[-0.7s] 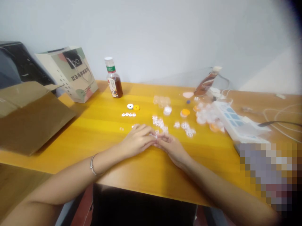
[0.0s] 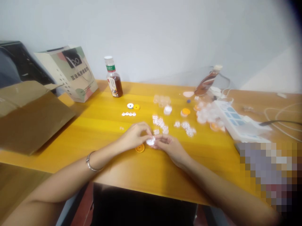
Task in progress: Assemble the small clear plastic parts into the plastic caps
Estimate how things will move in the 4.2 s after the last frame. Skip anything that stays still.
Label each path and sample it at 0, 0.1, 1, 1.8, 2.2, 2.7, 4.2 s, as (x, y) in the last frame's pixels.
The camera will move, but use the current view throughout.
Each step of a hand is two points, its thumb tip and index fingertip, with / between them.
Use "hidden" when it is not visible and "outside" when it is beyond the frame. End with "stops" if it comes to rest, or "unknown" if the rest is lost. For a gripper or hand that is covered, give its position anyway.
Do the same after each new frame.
orange plastic cap: (140, 148) (140, 148) hidden (151, 138) stops
right hand: (153, 142)/(153, 138) (153, 142)/(152, 138) (155, 140)/(156, 135) (155, 139)/(155, 137) (156, 139)/(154, 137) (158, 138)/(154, 137) (155, 141)/(152, 140)

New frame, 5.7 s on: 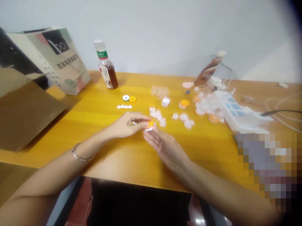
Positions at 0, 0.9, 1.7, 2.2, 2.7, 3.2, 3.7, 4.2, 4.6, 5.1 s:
white round plastic insert: (150, 129) (151, 128) (151, 131) (151, 129) (151, 132) (149, 131) (150, 126) (149, 129) (146, 136) (149, 132)
orange plastic cap: (150, 124) (149, 123) (149, 128) (148, 126) (147, 129) (147, 127) (134, 138) (138, 136) stops
left hand: (149, 124)/(153, 121) (148, 128)/(152, 119) (149, 133)/(151, 124) (150, 131)/(150, 123) (148, 133)/(152, 125) (148, 132)/(151, 124) (132, 142)/(138, 138) (144, 127)/(145, 126) (144, 131)/(147, 132) (147, 127)/(151, 126)
right hand: (155, 127)/(150, 125) (154, 128)/(150, 125) (155, 127)/(149, 125) (156, 127)/(148, 124) (154, 128)/(149, 127) (154, 128)/(148, 125) (156, 125)/(151, 124) (154, 127)/(149, 126) (149, 132)/(145, 133) (151, 128)/(151, 132)

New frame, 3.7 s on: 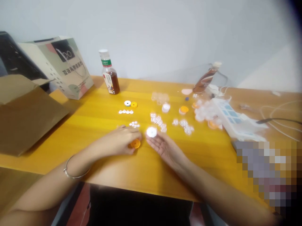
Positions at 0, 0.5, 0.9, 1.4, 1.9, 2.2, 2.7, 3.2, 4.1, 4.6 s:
white round plastic insert: (151, 132) (150, 135) (147, 142) (151, 138) (156, 131) (158, 131) (157, 131) (155, 131) (156, 131) (157, 133)
left hand: (134, 148)/(139, 143) (145, 133)/(146, 131) (146, 137)/(148, 137) (148, 134)/(152, 133) (155, 134)/(155, 132) (157, 132)/(157, 132) (156, 133)/(155, 133) (154, 133)/(153, 133) (152, 135)/(153, 134) (150, 138)/(157, 137)
right hand: (157, 131)/(152, 130) (155, 133)/(151, 132) (150, 138)/(146, 139) (152, 134)/(152, 138) (159, 130)/(159, 131) (160, 130)/(161, 132) stops

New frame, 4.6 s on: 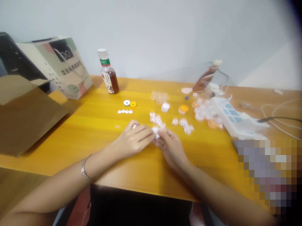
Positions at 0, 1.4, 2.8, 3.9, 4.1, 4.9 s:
left hand: (149, 138)/(156, 137) (149, 133)/(150, 129) (141, 143)/(146, 134) (151, 132)/(150, 131) (150, 133)/(149, 132) (150, 131)/(148, 130)
right hand: (157, 130)/(160, 133) (157, 131)/(155, 128) (158, 130)/(156, 129) stops

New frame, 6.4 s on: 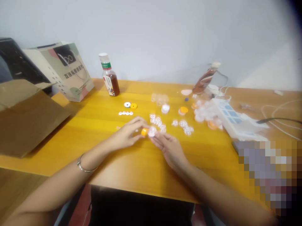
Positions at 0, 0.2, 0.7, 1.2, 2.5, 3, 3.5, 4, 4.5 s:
white round plastic insert: (152, 132) (152, 132) (152, 135) hidden (153, 136) (149, 138) (152, 139) (153, 134) (157, 134)
orange plastic cap: (144, 132) (145, 131) (149, 135) (149, 138) (150, 135) (148, 135) (151, 135) (152, 130) (154, 131)
left hand: (144, 135)/(150, 130) (145, 135)/(150, 128) (146, 136)/(152, 135) (145, 137)/(150, 138) (148, 139)/(153, 130) (151, 140)/(151, 132) (147, 139)/(155, 132) (149, 136)/(154, 131) (152, 137)/(154, 136)
right hand: (157, 132)/(154, 131) (157, 132)/(153, 132) (154, 134)/(152, 134) (153, 137)/(151, 136) (156, 135)/(152, 135) (155, 133)/(150, 137) (155, 132)/(150, 137) (155, 137)/(159, 131) (158, 133)/(158, 131)

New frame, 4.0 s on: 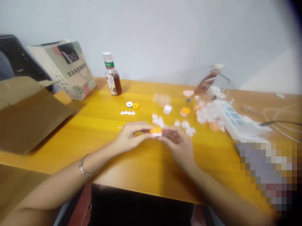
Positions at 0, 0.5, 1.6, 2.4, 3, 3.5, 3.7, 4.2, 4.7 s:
white round plastic insert: (156, 134) (160, 134) (155, 138) (155, 132) (158, 132) (157, 132) (155, 134) (150, 140) (149, 141)
orange plastic cap: (156, 131) (157, 131) (154, 135) (150, 127) (152, 128) (140, 126) hidden hidden hidden
left hand: (153, 136)/(157, 131) (155, 137)/(157, 136) (152, 138)/(157, 130) (148, 129)/(154, 121) (151, 132)/(154, 123) (141, 129)/(146, 125) (142, 131)/(148, 131) (148, 137)/(150, 136) (145, 142)/(149, 139)
right hand: (159, 137)/(162, 131) (161, 133)/(161, 131) (159, 135)/(155, 135) (160, 132)/(154, 130) (162, 134)/(159, 127) (163, 132)/(157, 128) (162, 132)/(155, 131) (157, 138)/(151, 136) (155, 138)/(147, 138)

